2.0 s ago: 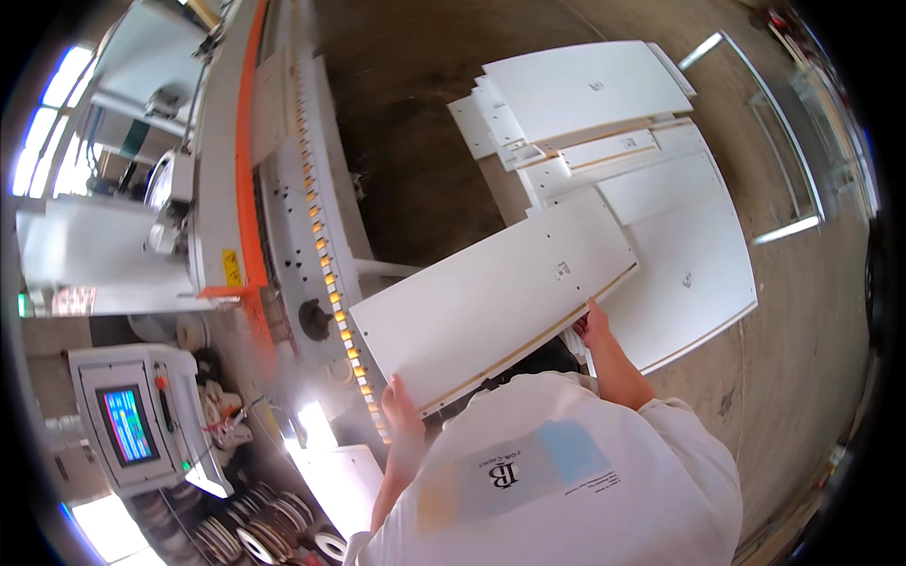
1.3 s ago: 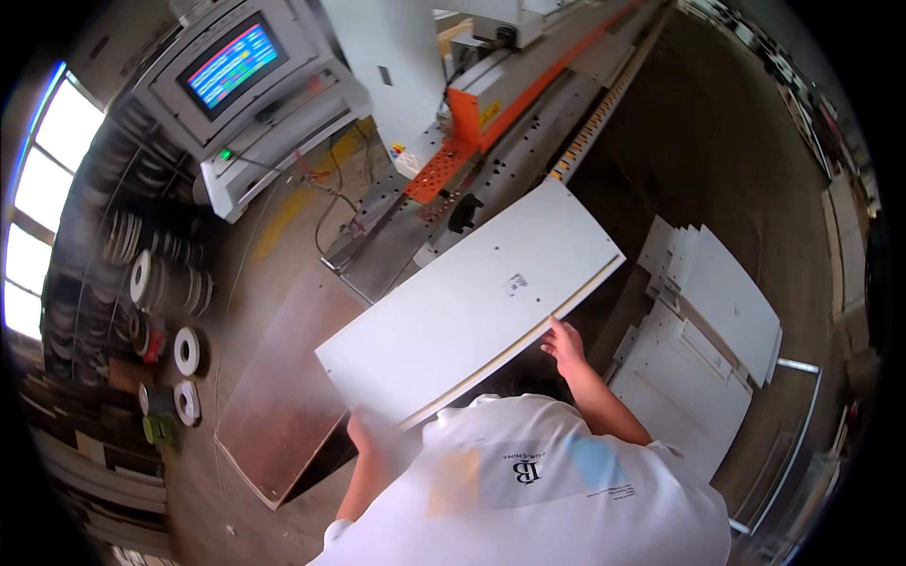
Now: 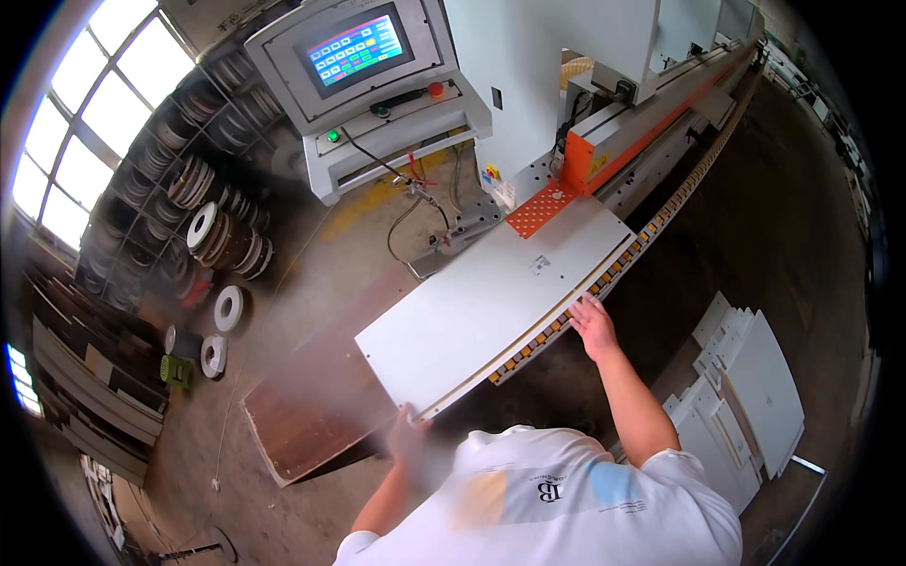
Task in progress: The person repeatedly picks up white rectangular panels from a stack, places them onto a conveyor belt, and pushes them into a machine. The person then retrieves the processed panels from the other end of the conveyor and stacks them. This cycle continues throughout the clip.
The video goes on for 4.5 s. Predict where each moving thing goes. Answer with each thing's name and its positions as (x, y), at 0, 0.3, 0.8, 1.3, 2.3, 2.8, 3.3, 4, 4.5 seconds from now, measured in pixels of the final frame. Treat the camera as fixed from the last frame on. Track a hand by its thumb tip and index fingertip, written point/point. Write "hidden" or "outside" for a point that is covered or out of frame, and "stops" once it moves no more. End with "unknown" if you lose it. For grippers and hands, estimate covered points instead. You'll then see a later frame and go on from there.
wide white grooved rectangular panel: (495, 304) (530, 282) (606, 263) (707, 155) stops
long narrow white grooved panel: (712, 441) (712, 441) (712, 441) (712, 441) (727, 451) (785, 491) (694, 426) (509, 333) (467, 302)
left hand: (427, 422)/(403, 403) (455, 401)/(432, 382) (488, 364)/(473, 339) (562, 412)/(566, 393) (549, 444)/(548, 431) (654, 442)/(654, 442) (636, 401)/(647, 404) (456, 360)/(464, 351) (479, 337)/(489, 339)
right hand: (585, 302)/(582, 294) (594, 319)/(588, 312) (607, 477)/(605, 481) (629, 464)/(640, 465) (684, 450)/(700, 421) unknown

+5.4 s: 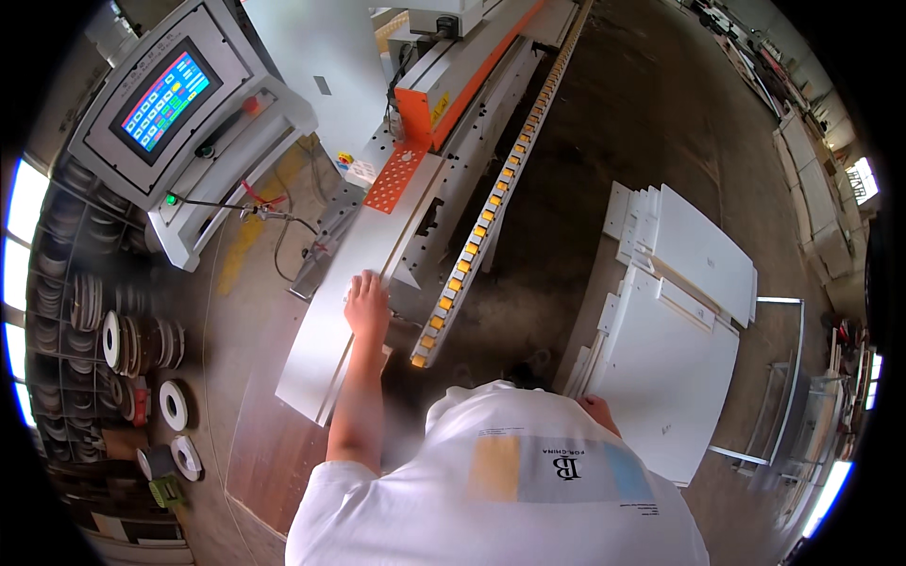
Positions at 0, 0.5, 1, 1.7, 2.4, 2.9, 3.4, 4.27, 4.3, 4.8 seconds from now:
long narrow white grooved panel: (361, 269) (368, 260) (412, 188) (412, 188) (412, 188) hidden hidden hidden hidden hidden
short white grooved strip: (685, 304) (685, 304) (685, 304) (685, 304) (679, 303) (623, 299) (557, 269) (364, 253) (364, 252) (368, 229)
left hand: (384, 291)/(376, 277) (424, 273)/(418, 250) (453, 316)/(436, 285) (452, 290)/(424, 264) (447, 282)/(424, 261) (574, 322)/(560, 318) (482, 300)/(487, 295) (347, 313)/(331, 310) (349, 312)/(335, 306) (364, 275)/(356, 263)
right hand: (577, 401)/(577, 402) (574, 408)/(573, 408) (572, 409)/(570, 411) (624, 334)/(632, 332) (649, 319)/(651, 297) (581, 335)/(587, 298) (558, 338)/(561, 330) (540, 358)/(539, 345) (541, 359)/(541, 346) (564, 366)/(566, 358)

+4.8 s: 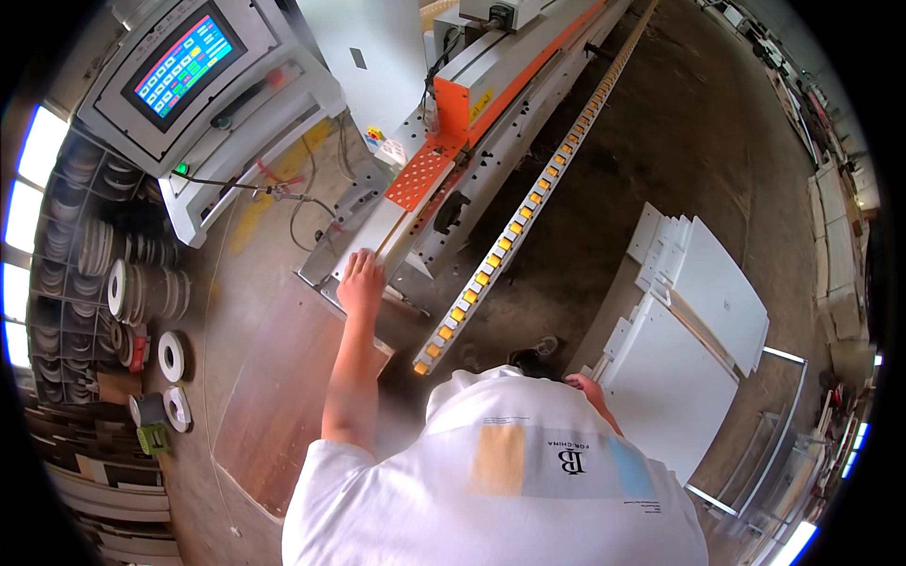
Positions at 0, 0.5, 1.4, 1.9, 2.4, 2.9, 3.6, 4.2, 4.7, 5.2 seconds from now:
short white grooved strip: (388, 222) (400, 210) (497, 140) hidden hidden hidden hidden hidden hidden hidden
white grooved strip with drilled holes: (704, 328) (704, 328) (704, 328) (704, 328) (702, 326) (700, 325) (727, 347) (719, 297) (643, 344) (544, 302)
left hand: (377, 268)/(371, 254) (382, 260)/(375, 248) (492, 265)/(486, 237) (485, 248)/(467, 227) (483, 246)/(462, 230) (486, 245)/(463, 229) (483, 247)/(471, 229) (552, 317)/(563, 296) (529, 363)/(546, 320) (461, 354)/(459, 326)
right hand: (563, 388)/(567, 380) (567, 394)/(571, 388) (587, 403)/(584, 405) (644, 333)/(638, 337) (666, 313)/(661, 317) (676, 332)/(672, 338) (672, 382)/(675, 376) (698, 374)/(705, 371) (678, 361)/(676, 346) (611, 337)/(625, 315)

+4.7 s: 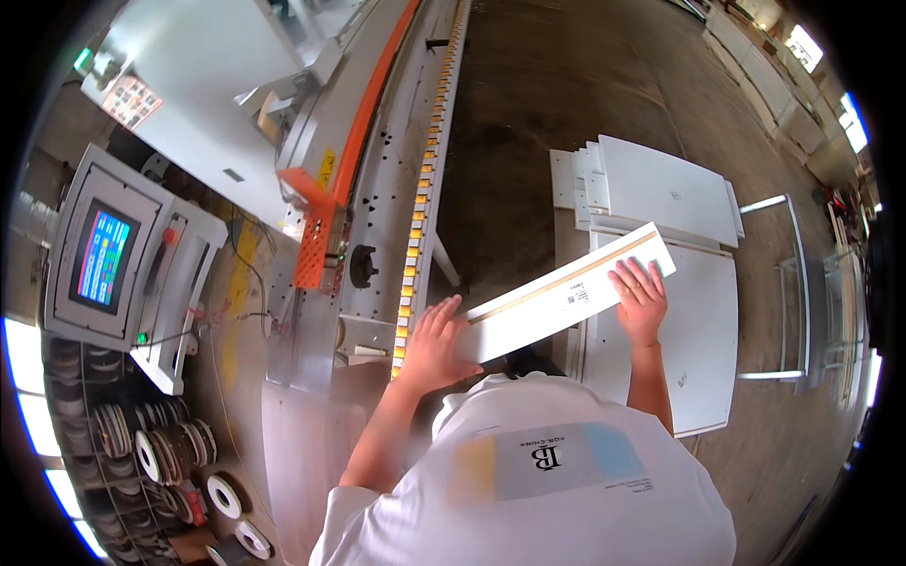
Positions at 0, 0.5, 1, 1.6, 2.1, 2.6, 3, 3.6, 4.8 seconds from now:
white grooved strip with drilled holes: (559, 297) (444, 310) (317, 321) (320, 284) (341, 232) hidden hidden hidden hidden
large white square panel: (672, 340) (672, 340) (672, 340) (672, 340) (672, 340) (672, 340) (660, 335) (667, 343) (644, 409)
left hand: (474, 365)/(465, 321) (419, 385)/(401, 362) (331, 376)/(315, 368) (327, 327)/(313, 321) (403, 328)/(402, 322) (511, 405)/(510, 396) (476, 426)/(472, 418) (494, 411)/(490, 406) (555, 425)/(557, 412)
right hand: (626, 287)/(614, 274) (547, 301)/(545, 274) (543, 334)/(543, 310) (560, 377)/(566, 360) (594, 434)/(595, 433) (603, 440)/(594, 446) (613, 440)/(594, 437) (615, 449)/(594, 445) (622, 530)/(614, 515)

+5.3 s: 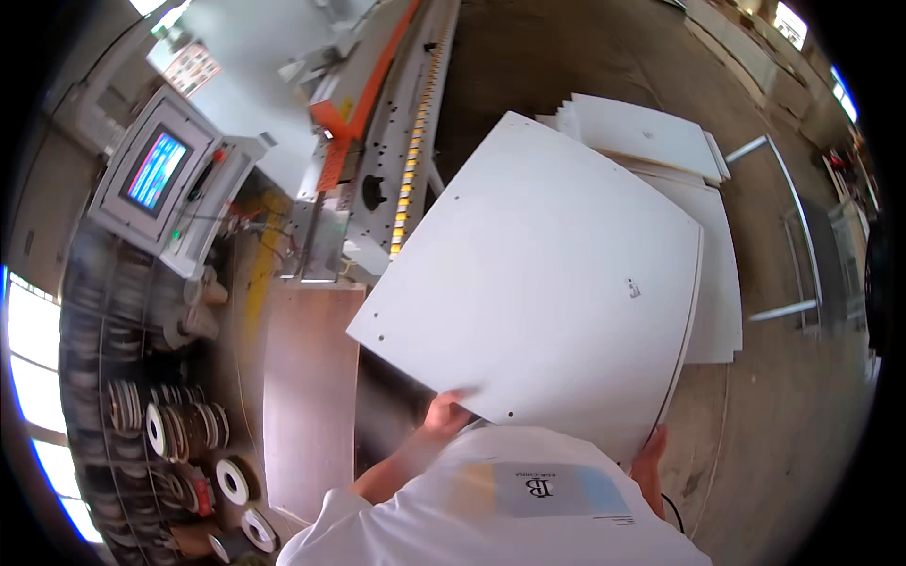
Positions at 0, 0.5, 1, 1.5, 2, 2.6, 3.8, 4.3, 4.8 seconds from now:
large white square panel: (545, 283) (437, 288) (387, 272) (399, 252) (429, 221) (401, 23) stops
large white panel with notched corner: (716, 276) (716, 276) (716, 276) (716, 276) (716, 276) (716, 276) (665, 246) (679, 275) (651, 324)
left hand: (465, 396)/(476, 373) (411, 425)/(421, 415) (389, 414)/(404, 406) (395, 371)/(408, 368) (403, 330)/(415, 328) (441, 314)/(445, 317) (569, 266)/(560, 269) (552, 328)/(548, 331) (564, 282)/(562, 277)
right hand: (659, 425)/(647, 414) (620, 378)/(613, 385) (569, 387)/(572, 385) (571, 335)/(573, 335) (575, 279)/(567, 286) (573, 298)/(560, 309) (599, 373)/(585, 379) (605, 431)/(589, 435) (634, 486)/(616, 483)

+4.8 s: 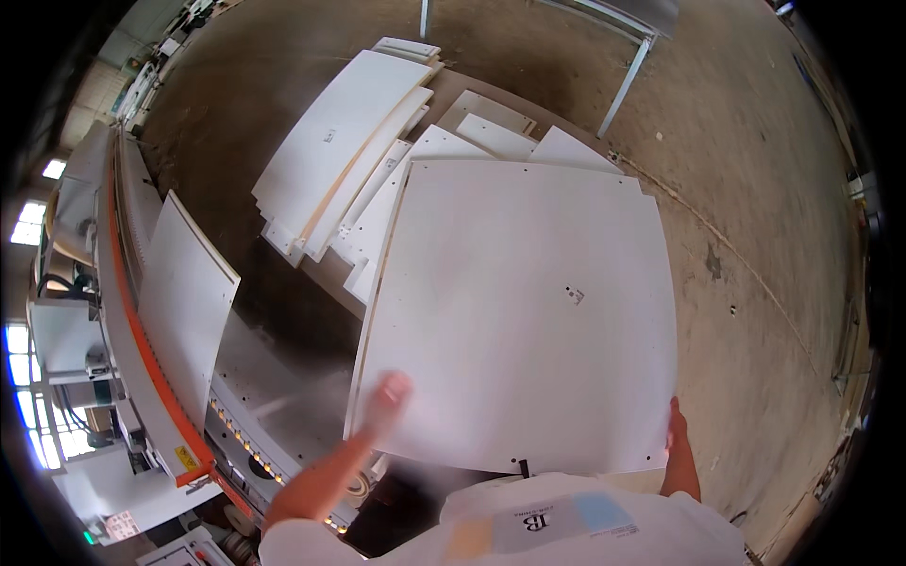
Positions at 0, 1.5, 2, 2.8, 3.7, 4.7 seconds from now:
large white panel with notched corner: (521, 311) (410, 451) (381, 494) (354, 497) (335, 420) (242, 411)
left hand: (411, 396)/(406, 392) (381, 565)/(396, 562) outside outside unknown
right hand: (673, 398)/(657, 405) (631, 331)/(626, 338) (564, 409)/(560, 408) (523, 445)/(522, 439) (424, 390)/(440, 376) (391, 298)/(412, 289)

